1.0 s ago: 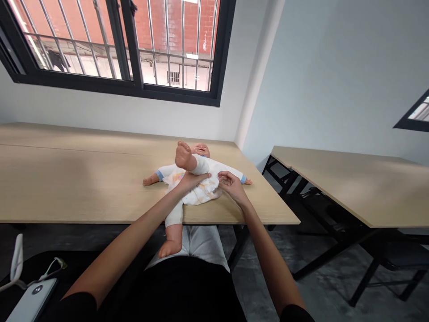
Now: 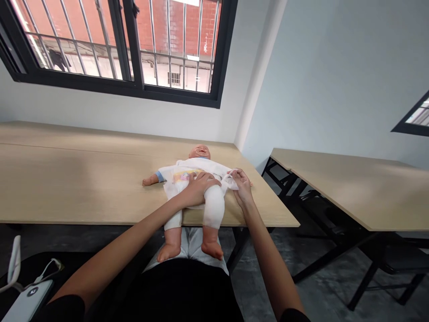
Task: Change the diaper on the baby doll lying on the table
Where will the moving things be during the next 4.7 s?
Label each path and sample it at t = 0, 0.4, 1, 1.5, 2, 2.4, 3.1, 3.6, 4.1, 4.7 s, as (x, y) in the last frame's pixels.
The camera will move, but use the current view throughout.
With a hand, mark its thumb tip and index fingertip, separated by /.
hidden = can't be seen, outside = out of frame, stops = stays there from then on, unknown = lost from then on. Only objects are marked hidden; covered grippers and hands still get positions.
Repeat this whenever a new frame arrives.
white diaper with orange stains: (194, 186) (196, 190) (198, 184) (204, 187) (201, 190) (201, 187) stops
right hand: (233, 172)/(233, 175) (231, 173)/(231, 178) (228, 175)/(229, 176) (231, 173)/(231, 178) (233, 172)/(234, 177) (232, 172)/(232, 178) (222, 176)/(222, 181) (223, 173)/(222, 174) (209, 178)/(210, 177) (222, 172)/(217, 169)

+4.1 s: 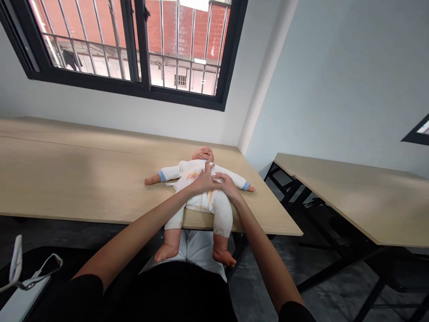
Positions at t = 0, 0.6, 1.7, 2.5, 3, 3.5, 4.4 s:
left hand: (221, 186)/(213, 158) (178, 180)/(177, 181) (193, 171)/(195, 175) (185, 187)/(182, 180) unknown
right hand: (211, 181)/(212, 180) (224, 175)/(219, 172) (185, 180)/(193, 177) (194, 174)/(198, 178) (178, 169)/(183, 168) (183, 168)/(183, 169) (174, 187)/(175, 176)

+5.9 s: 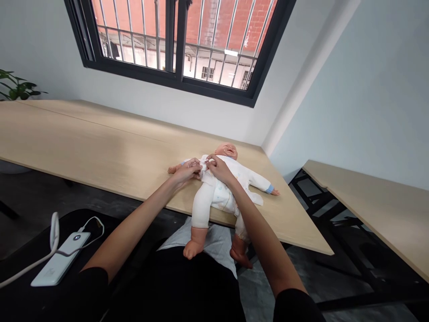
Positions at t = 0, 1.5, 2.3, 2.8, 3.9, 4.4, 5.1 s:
white diaper with orange stains: (224, 192) (224, 192) (222, 192) (219, 189) (235, 185) (235, 190) (233, 192)
left hand: (205, 168)/(200, 168) (202, 164)/(198, 166) (208, 170)/(207, 167) (207, 162)/(212, 169) (230, 200)/(232, 179) (222, 205)/(226, 179) (210, 231)/(220, 210)
right hand: (207, 163)/(207, 164) (207, 170)/(206, 163) (208, 161)/(207, 164) (215, 165)/(216, 169) (241, 188)/(238, 179) (233, 192)/(231, 180) (225, 222)/(230, 202)

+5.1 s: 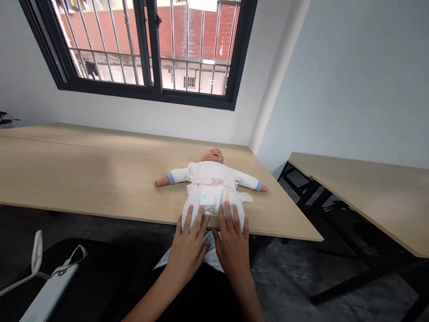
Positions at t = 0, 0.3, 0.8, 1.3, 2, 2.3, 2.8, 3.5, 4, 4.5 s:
left hand: (203, 239)/(210, 216) (198, 234)/(199, 209) (190, 234)/(194, 220) (197, 219)/(184, 211) (193, 234)/(181, 227) (195, 230)/(183, 225) (197, 228)/(183, 224) (199, 234)/(193, 216) (210, 260)/(213, 222) (207, 258)/(213, 220)
right hand: (217, 227)/(219, 206) (234, 231)/(242, 208) (235, 240)/(232, 228) (232, 225)/(243, 212) (234, 237)/(243, 220) (231, 233)/(244, 214) (227, 232)/(245, 214) (226, 241)/(227, 229) (192, 267)/(190, 235) (189, 269)/(188, 235)

